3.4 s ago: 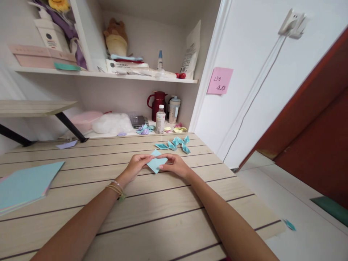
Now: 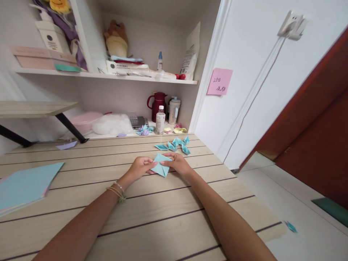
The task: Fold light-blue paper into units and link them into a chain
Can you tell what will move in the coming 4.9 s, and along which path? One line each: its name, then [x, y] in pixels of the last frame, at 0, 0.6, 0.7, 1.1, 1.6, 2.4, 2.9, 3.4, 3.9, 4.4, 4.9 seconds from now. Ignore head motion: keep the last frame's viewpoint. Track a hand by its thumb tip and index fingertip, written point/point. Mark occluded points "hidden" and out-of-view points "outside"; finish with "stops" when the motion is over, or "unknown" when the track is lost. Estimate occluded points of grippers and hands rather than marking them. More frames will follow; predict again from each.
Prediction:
light-blue folded origami paper: [161, 165] [162, 167] [163, 165] [161, 164] [158, 166] [160, 152] [159, 158] [157, 156] [158, 157] [162, 159] [161, 157]
left hand: [158, 164]/[157, 166] [158, 167]/[157, 167] [158, 166]/[157, 165] [158, 164]/[156, 165] [155, 160]/[152, 163] [155, 160]/[155, 163] [152, 157]/[151, 155] [154, 159]/[153, 156] [154, 159]/[154, 159] [155, 162]/[155, 160] [156, 162]/[156, 159]
right hand: [163, 163]/[161, 156] [162, 166]/[162, 162] [163, 165]/[163, 159] [159, 169]/[160, 162] [157, 171]/[157, 165] [161, 159]/[163, 161] [162, 163]/[170, 168] [165, 158]/[164, 157] [164, 160]/[163, 158] [162, 166]/[160, 161] [162, 159]/[163, 156]

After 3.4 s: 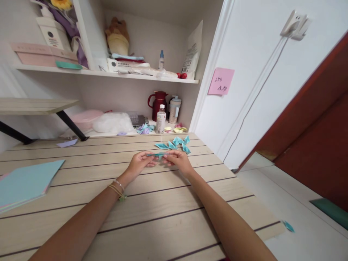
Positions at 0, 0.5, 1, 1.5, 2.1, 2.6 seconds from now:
left hand: [154, 157]/[154, 155] [154, 157]/[154, 158] [155, 161]/[156, 159] [156, 161]/[156, 158] [158, 164]/[159, 161] [159, 166]/[159, 164]
right hand: [166, 157]/[164, 156] [164, 159]/[163, 157] [163, 164]/[161, 159] [163, 158]/[164, 154] [162, 160]/[163, 157] [159, 165]/[159, 157]

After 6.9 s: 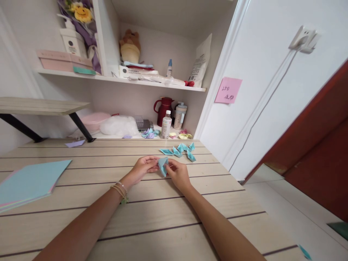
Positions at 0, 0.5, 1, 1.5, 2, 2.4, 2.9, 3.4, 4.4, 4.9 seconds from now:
left hand: [158, 163]/[159, 160] [162, 165]/[162, 164] [159, 163]/[159, 161] [161, 165]/[159, 160] [157, 160]/[157, 159] [159, 163]/[158, 159] [160, 164]/[159, 161] [159, 162]/[160, 163] [160, 162]/[158, 163] [163, 169]/[163, 162]
right hand: [166, 166]/[162, 163] [168, 166]/[166, 164] [168, 163]/[167, 160] [163, 170]/[167, 160] [163, 168]/[165, 159] [162, 167]/[162, 161] [169, 161]/[165, 157] [169, 166]/[167, 157] [170, 162]/[167, 163] [169, 164]/[167, 158]

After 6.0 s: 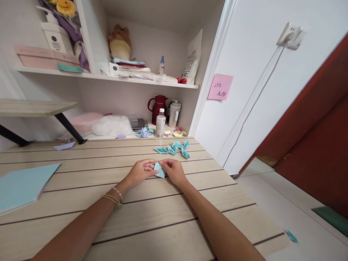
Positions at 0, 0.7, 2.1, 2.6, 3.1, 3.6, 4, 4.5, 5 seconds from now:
light-blue folded origami paper: [159, 170] [157, 171] [156, 159] stops
left hand: [159, 173]/[159, 163] [158, 172]/[158, 164] [155, 165]/[155, 162] [153, 161]/[154, 161] [153, 160]/[152, 163] [152, 161]/[153, 160] [150, 159]/[151, 159] [151, 159]/[151, 160] [153, 161]/[152, 160]
right hand: [161, 163]/[159, 164] [158, 170]/[157, 165] [163, 160]/[161, 159] [163, 160]/[163, 159] [163, 160]/[162, 162] [162, 162]/[163, 163] stops

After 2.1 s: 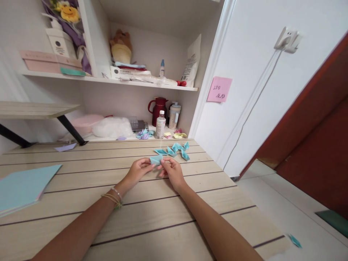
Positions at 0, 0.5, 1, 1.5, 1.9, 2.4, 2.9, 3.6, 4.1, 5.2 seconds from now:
light-blue folded origami paper: [156, 160] [157, 163] [156, 161] [156, 161] [153, 160] [153, 161] [156, 161] [154, 171] [154, 170] [156, 165]
left hand: [155, 166]/[155, 164] [153, 162]/[153, 163] [152, 162]/[152, 165] [152, 163]/[153, 162] [150, 160]/[151, 161] [150, 161]/[151, 161] [153, 163]/[152, 162] [155, 167]/[154, 167] stops
right hand: [162, 161]/[161, 161] [163, 161]/[162, 161] [163, 162]/[162, 164] [162, 163]/[162, 165] [161, 164]/[160, 162] [160, 164]/[161, 166] [160, 164]/[164, 166] [158, 168]/[161, 166] [156, 166]/[157, 169] [159, 164]/[158, 160]

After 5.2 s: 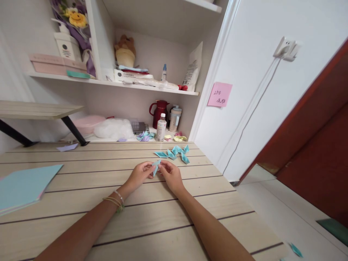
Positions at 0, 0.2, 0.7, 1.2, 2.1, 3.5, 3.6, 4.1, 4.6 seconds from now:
left hand: [156, 168]/[157, 167] [155, 167]/[154, 161] [158, 172]/[159, 166] [157, 174]/[159, 167] [156, 169]/[151, 167] [156, 170]/[159, 165] stops

